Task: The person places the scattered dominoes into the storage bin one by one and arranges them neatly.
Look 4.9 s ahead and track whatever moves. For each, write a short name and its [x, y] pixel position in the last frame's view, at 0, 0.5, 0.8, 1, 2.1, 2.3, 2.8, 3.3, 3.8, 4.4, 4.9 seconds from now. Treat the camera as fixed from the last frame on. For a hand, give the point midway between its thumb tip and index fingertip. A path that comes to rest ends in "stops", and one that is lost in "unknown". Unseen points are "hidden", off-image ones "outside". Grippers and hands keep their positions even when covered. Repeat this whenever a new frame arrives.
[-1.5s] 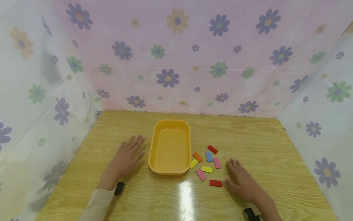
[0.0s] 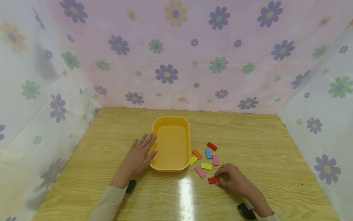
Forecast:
red domino: [214, 180] [215, 180] [215, 178] [214, 175] [204, 169] [201, 169] [191, 163] [180, 146] [170, 125] [164, 123] [164, 130]
right hand: [211, 181] [211, 180] [212, 179] [211, 177] [204, 168] [202, 166] [193, 161] [180, 144] [171, 123] [163, 121] [163, 126]

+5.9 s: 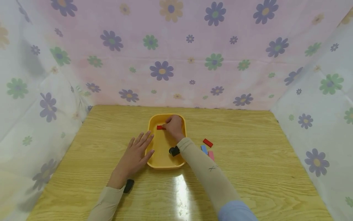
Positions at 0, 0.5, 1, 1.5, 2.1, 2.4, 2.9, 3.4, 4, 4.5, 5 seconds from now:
red domino: [208, 142] [208, 142] [208, 142] [208, 142] [208, 143] [209, 143] [209, 143] [208, 143] [209, 140] [205, 144] [201, 146]
right hand: [161, 124] [163, 122] [184, 118] [201, 129] [206, 140] [205, 144] [205, 144] [204, 145] [205, 142] [201, 146] [199, 146]

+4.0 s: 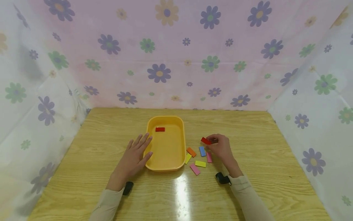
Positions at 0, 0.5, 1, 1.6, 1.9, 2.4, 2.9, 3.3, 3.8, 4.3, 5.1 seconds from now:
red domino: [206, 141] [203, 145] [199, 148] [196, 148] [194, 149] [189, 143] [178, 136] [173, 130] [167, 126] [162, 126] [160, 133]
right hand: [202, 143] [199, 147] [197, 147] [195, 148] [193, 148] [188, 142] [178, 135] [172, 129] [166, 124] [161, 123] [160, 131]

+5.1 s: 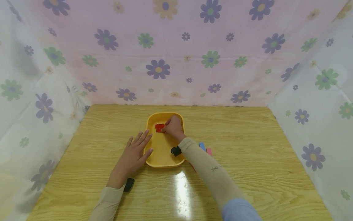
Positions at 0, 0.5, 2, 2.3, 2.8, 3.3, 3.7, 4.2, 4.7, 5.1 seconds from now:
right hand: [160, 128] [159, 127] [170, 115] [188, 119] [205, 134] [209, 148] [207, 154] stops

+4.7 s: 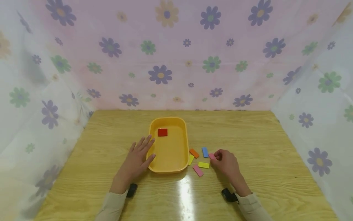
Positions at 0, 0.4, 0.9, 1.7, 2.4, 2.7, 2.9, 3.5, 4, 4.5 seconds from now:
pink domino: [213, 158] [213, 158] [212, 159] [211, 162] [208, 165] [206, 164] [205, 164] [195, 163] [180, 151] [174, 131]
right hand: [209, 159] [208, 159] [208, 160] [207, 162] [202, 164] [201, 164] [202, 162] [195, 159] [182, 150] [175, 130]

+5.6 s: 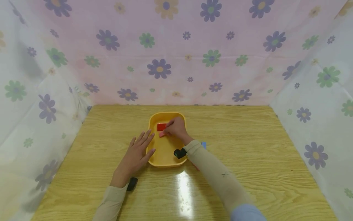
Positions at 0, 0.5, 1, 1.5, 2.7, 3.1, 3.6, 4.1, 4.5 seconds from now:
right hand: [161, 130] [163, 130] [162, 130] [162, 130] [193, 122] [198, 132] [202, 144] [200, 148] [201, 149]

